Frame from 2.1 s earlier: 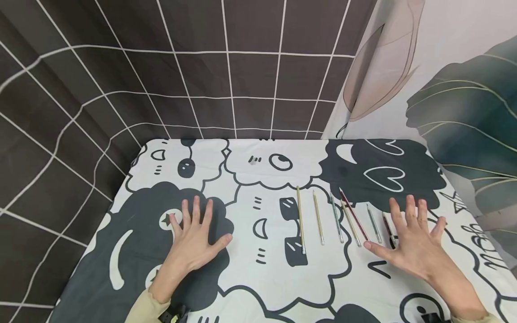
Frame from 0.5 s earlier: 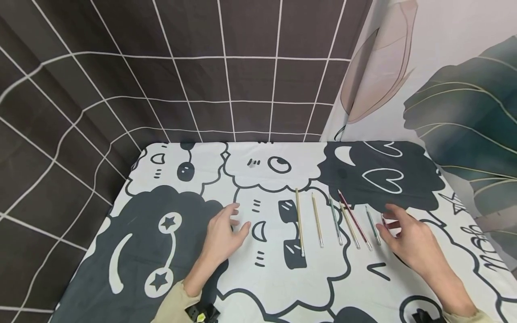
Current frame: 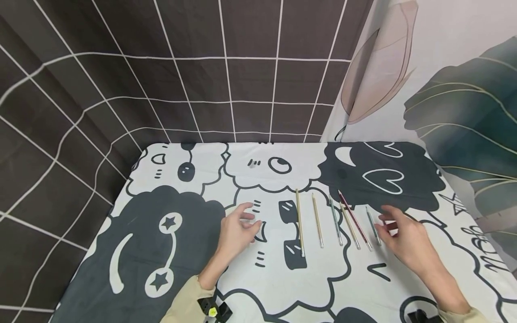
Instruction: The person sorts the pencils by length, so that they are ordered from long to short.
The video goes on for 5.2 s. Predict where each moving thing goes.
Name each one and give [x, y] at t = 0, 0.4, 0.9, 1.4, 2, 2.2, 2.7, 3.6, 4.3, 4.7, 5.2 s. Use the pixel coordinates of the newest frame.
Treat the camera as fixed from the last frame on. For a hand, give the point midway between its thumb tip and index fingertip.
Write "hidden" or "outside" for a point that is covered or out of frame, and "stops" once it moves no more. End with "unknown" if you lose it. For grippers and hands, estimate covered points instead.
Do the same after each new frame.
left hand: [260, 214] [272, 213] [287, 214] [295, 213] [301, 215] [301, 215] [303, 216] [304, 218] [301, 218] stops
right hand: [385, 219] [381, 218] [380, 217] [377, 216] [374, 217] [373, 216] [371, 215] [365, 218] [361, 220] stops

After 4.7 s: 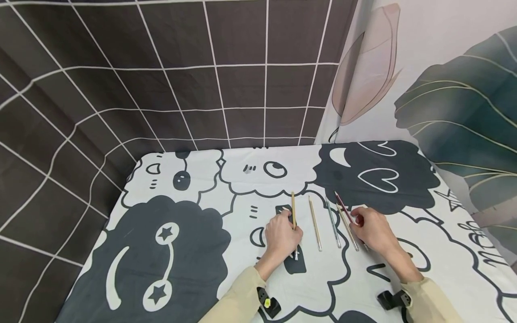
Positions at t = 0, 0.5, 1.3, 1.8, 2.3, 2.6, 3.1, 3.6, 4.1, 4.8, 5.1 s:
long yellow pencil: [295, 225] [293, 226] [292, 226] [292, 225] [285, 224] [282, 224] [275, 223] [268, 223] [259, 223] [250, 223] [246, 223]
long red pencil: [351, 221] [352, 220] [351, 218] [348, 218] [342, 217] [339, 217] [332, 216] [322, 218] [311, 217] [297, 217] [293, 217]
left hand: [297, 221] [297, 221] [297, 224] [296, 223] [289, 221] [286, 222] [279, 220] [272, 221] [264, 221] [254, 221] [249, 221]
right hand: [357, 223] [357, 222] [358, 220] [355, 219] [348, 217] [344, 216] [336, 216] [327, 216] [316, 216] [302, 214] [297, 216]

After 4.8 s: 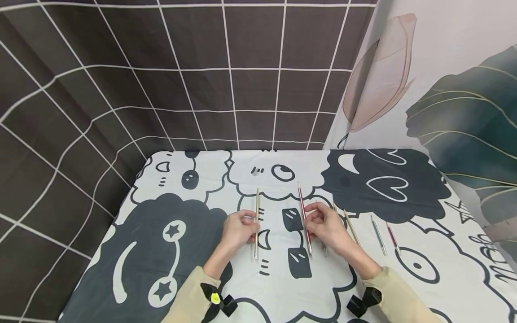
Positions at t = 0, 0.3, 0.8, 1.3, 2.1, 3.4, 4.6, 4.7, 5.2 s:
long yellow pencil: [257, 224] [253, 224] [243, 223] [239, 225] stops
long red pencil: [305, 221] [300, 221] [296, 220] [289, 223] [273, 228] [252, 228] [247, 227] stops
left hand: [261, 222] [256, 222] [245, 222] [241, 223] stops
right hand: [309, 218] [304, 219] [300, 219] [292, 222] [276, 225] [255, 228] [251, 227] stops

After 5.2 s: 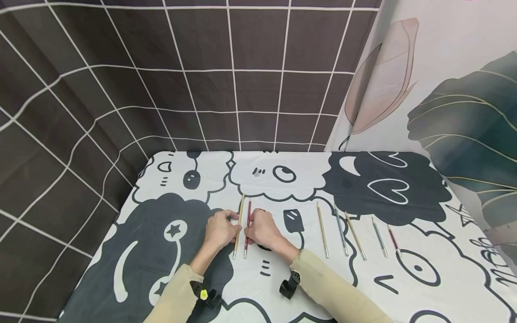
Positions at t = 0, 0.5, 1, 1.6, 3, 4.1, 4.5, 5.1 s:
left hand: [242, 223] [242, 223] [241, 222] [236, 217] [262, 221] [280, 229] [288, 229] [298, 227]
right hand: [252, 228] [251, 227] [251, 228] [252, 228] [276, 232] [315, 235] [329, 231] [344, 228]

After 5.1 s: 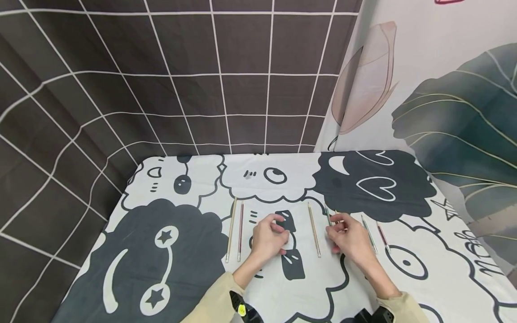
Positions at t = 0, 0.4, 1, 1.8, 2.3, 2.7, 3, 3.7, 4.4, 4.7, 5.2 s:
left hand: [290, 227] [296, 227] [304, 224] [311, 225] [315, 225] [317, 225] [316, 224] [316, 225] stops

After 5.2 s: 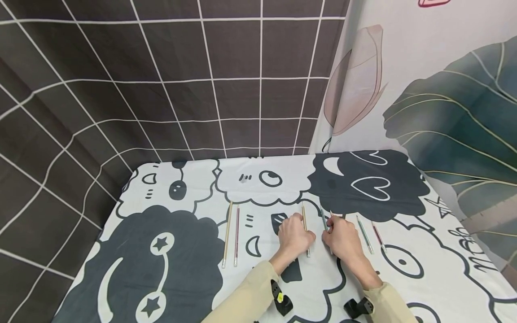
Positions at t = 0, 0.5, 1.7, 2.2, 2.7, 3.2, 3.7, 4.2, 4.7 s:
medium yellow pencil: [305, 229] [306, 229] [299, 228] [294, 228] [287, 229] [284, 229] [280, 230] [276, 231] [273, 232]
medium green pencil: [326, 229] [326, 228] [321, 229] [317, 229] [313, 229] [309, 230] [306, 231] [301, 231] [295, 232]
left hand: [309, 229] [310, 228] [303, 226] [298, 226] [291, 227] [288, 228] [284, 229] [280, 230] [276, 230]
right hand: [332, 232] [333, 229] [327, 227] [323, 227] [319, 228] [314, 229] [311, 229] [305, 230] [300, 231]

